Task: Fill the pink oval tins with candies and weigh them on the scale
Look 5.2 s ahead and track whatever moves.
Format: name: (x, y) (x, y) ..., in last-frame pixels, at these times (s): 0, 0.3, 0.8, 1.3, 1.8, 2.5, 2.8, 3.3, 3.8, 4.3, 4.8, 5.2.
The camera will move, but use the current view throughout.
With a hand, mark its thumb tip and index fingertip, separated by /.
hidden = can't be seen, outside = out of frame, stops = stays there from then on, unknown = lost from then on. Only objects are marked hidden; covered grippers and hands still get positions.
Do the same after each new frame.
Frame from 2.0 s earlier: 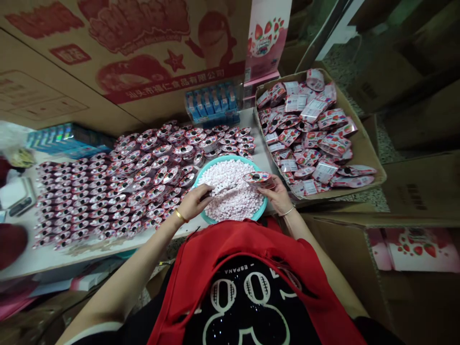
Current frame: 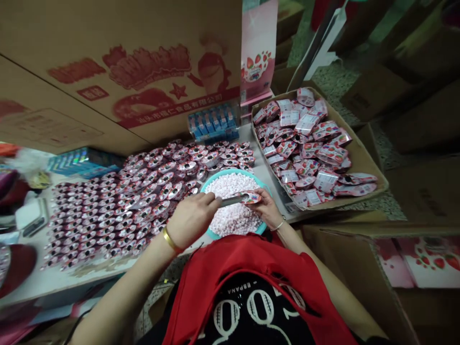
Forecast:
narrow metal scoop: (231, 200) (230, 194) (202, 167) (203, 177) (206, 199) (219, 210) (220, 211) (229, 208) (236, 207) (206, 206) (218, 209) (224, 205)
pink oval tin: (249, 198) (234, 198) (188, 171) hidden hidden hidden hidden hidden hidden hidden hidden hidden
pink oval tin: hidden hidden hidden (306, 164) (305, 165) (252, 236) (262, 215) (256, 203) (249, 208) (248, 195) (251, 195) (255, 199)
left hand: (214, 208)/(217, 208) (223, 210)/(220, 188) (199, 176)/(197, 171) (201, 181)/(199, 176) (198, 208)/(199, 202) (220, 214)/(223, 209) (223, 214)/(224, 208) (221, 215)/(224, 208) (225, 211)/(226, 214) (203, 210)/(206, 208) (220, 211)/(223, 205) (215, 210)/(218, 203)
right hand: (248, 205)/(253, 195) (238, 204)/(243, 193) (250, 175)/(253, 169) (298, 162)/(311, 158) (295, 164)/(309, 163) (258, 251)/(252, 230) (259, 225)/(262, 209) (261, 208)/(254, 196) (255, 213)/(244, 199) (245, 202)/(248, 191) (247, 202)/(250, 191) (254, 205)/(253, 193)

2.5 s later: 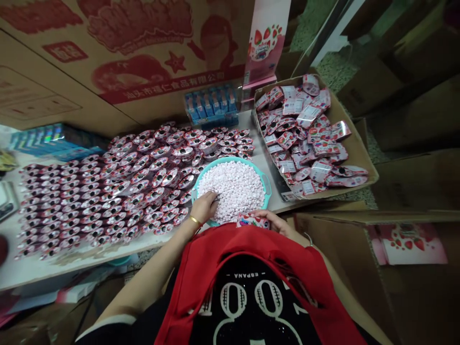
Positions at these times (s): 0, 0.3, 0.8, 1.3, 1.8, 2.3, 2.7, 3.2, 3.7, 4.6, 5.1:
narrow metal scoop: (216, 197) (218, 199) (230, 195) (240, 194) (204, 193) (216, 196) (225, 192) (236, 192) (243, 181) (231, 135) (205, 194)
pink oval tin: (254, 222) (265, 202) (258, 191) (250, 195) (249, 183) (252, 182) (256, 187) (245, 194) (240, 178) hidden hidden
pink oval tin: hidden hidden hidden hidden hidden hidden hidden hidden hidden (284, 136) (293, 154)
left hand: (218, 201)/(220, 196) (222, 201)/(222, 195) (223, 201)/(225, 195) (228, 197)/(229, 200) (201, 197)/(204, 195) (219, 198)/(222, 192) (216, 196)/(219, 190) (223, 193)/(224, 196) (231, 188)/(235, 175) (225, 144)/(223, 139) (199, 201)/(198, 196)
right hand: (261, 236)/(254, 217) (261, 212)/(264, 197) (262, 196)/(255, 183) (255, 201)/(246, 187) (246, 189)/(249, 178) (248, 189)/(251, 178) (255, 192)/(255, 181) (246, 197)/(243, 185) (235, 186)/(233, 171) (277, 139)/(287, 126) (289, 157)/(297, 149)

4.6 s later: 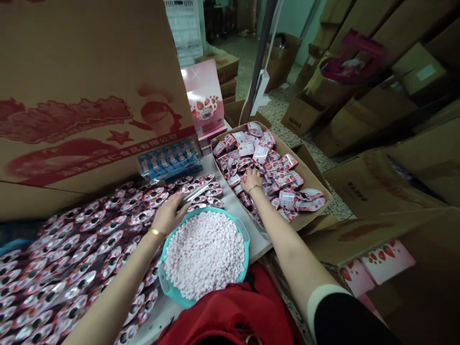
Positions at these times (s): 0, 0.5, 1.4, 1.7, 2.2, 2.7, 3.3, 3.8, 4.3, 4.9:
narrow metal scoop: (195, 193) (175, 273) (198, 263) (203, 265) (205, 266) (203, 260) (197, 257) (200, 264) (207, 264) (214, 256)
pink oval tin: (249, 176) (258, 200) (248, 244) (247, 246) (230, 252) (229, 253) (216, 240) (238, 239) (227, 255) (213, 262)
left hand: (190, 205)/(188, 198) (167, 291)/(167, 278) (197, 268)/(201, 258) (197, 273)/(196, 263) (196, 277)/(196, 270) (186, 276)/(188, 271) (197, 262)/(201, 257) (194, 273)/(194, 264) (194, 275)/(194, 273) (206, 273)/(206, 247)
right hand: (243, 181)/(248, 167) (256, 205)/(260, 194) (245, 255)/(251, 237) (244, 254)/(245, 240) (236, 259)/(228, 247) (234, 258)/(228, 245) (215, 247)/(219, 234) (236, 250)/(238, 234) (230, 261)/(224, 249) (213, 265)/(210, 252)

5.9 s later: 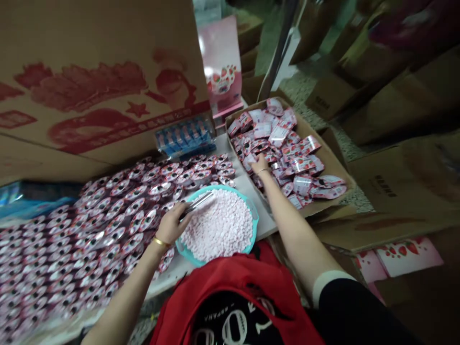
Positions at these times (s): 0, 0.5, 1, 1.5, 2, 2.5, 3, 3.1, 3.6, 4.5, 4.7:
narrow metal scoop: (197, 203) (167, 236) (186, 224) (176, 223) (189, 237) (200, 231) (208, 232) (209, 231) (215, 233) (204, 231) (209, 232)
pink oval tin: (252, 161) (251, 186) (235, 192) (243, 205) (243, 206) (230, 210) (242, 214) (241, 217) (231, 226) (228, 216) (240, 213)
left hand: (193, 213)/(193, 205) (162, 250)/(162, 243) (183, 234)/(184, 231) (182, 234)/(181, 227) (180, 250)/(182, 239) (202, 236)/(206, 230) (203, 242)/(203, 233) (201, 244)/(202, 234) (201, 241)/(204, 237) (207, 235)/(210, 228) (204, 240)/(203, 233)
right hand: (250, 163)/(256, 157) (253, 189)/(257, 180) (239, 193)/(243, 184) (245, 210)/(246, 198) (242, 214)/(244, 201) (229, 213)/(232, 204) (240, 222)/(243, 210) (241, 224)/(241, 213) (239, 231)/(231, 221) (227, 223)/(230, 210) (237, 222)/(241, 209)

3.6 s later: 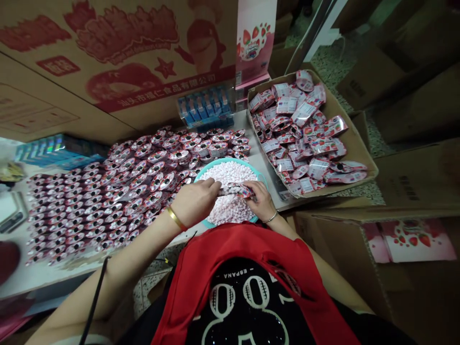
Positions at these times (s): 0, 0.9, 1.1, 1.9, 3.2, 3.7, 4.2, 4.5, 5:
narrow metal scoop: (228, 191) (214, 196) (219, 196) (225, 190) (186, 166) (198, 181) (201, 200) (213, 197) (219, 196)
pink oval tin: (241, 191) (239, 182) (251, 180) (240, 190) (177, 169) hidden hidden hidden hidden
pink oval tin: (325, 146) (325, 146) (325, 146) (325, 146) (325, 146) (320, 128) (304, 146) (266, 175) (260, 184)
left hand: (215, 195)/(217, 193) (216, 200)/(219, 195) (215, 201)/(213, 196) (211, 194)/(213, 197) (181, 176)/(179, 170) (192, 190)/(191, 182) (197, 205)/(199, 202) (214, 200)/(214, 197) (217, 200)/(216, 195)
right hand: (248, 196)/(243, 185) (238, 188)/(242, 178) (248, 187)/(253, 177) (242, 195)/(238, 184) (235, 183)/(233, 177) (308, 134)/(331, 129) (290, 151)/(311, 141) (260, 181)/(271, 169) (256, 190)/(262, 180)

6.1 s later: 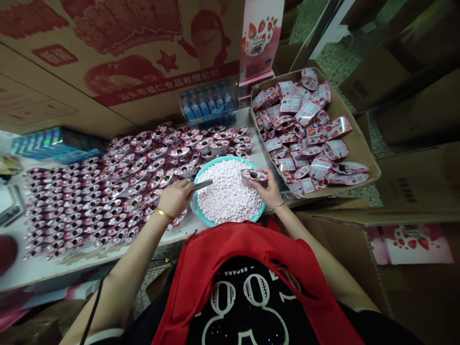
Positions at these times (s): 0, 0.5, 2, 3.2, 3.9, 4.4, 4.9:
narrow metal scoop: (202, 185) (216, 193) (212, 194) (228, 190) (89, 205) (147, 205) (199, 204)
pink oval tin: (254, 176) (236, 183) (255, 184) (224, 184) (72, 218) hidden hidden
left hand: (194, 191)/(195, 188) (218, 196)/(221, 192) (208, 200)/(209, 197) (217, 193)/(220, 178) (94, 212)/(86, 216) unknown
right hand: (251, 182)/(257, 172) (235, 187)/(240, 178) (252, 189)/(258, 179) (225, 191)/(223, 180) (239, 184)/(239, 174) (302, 142)/(314, 137) (313, 150)/(327, 140)

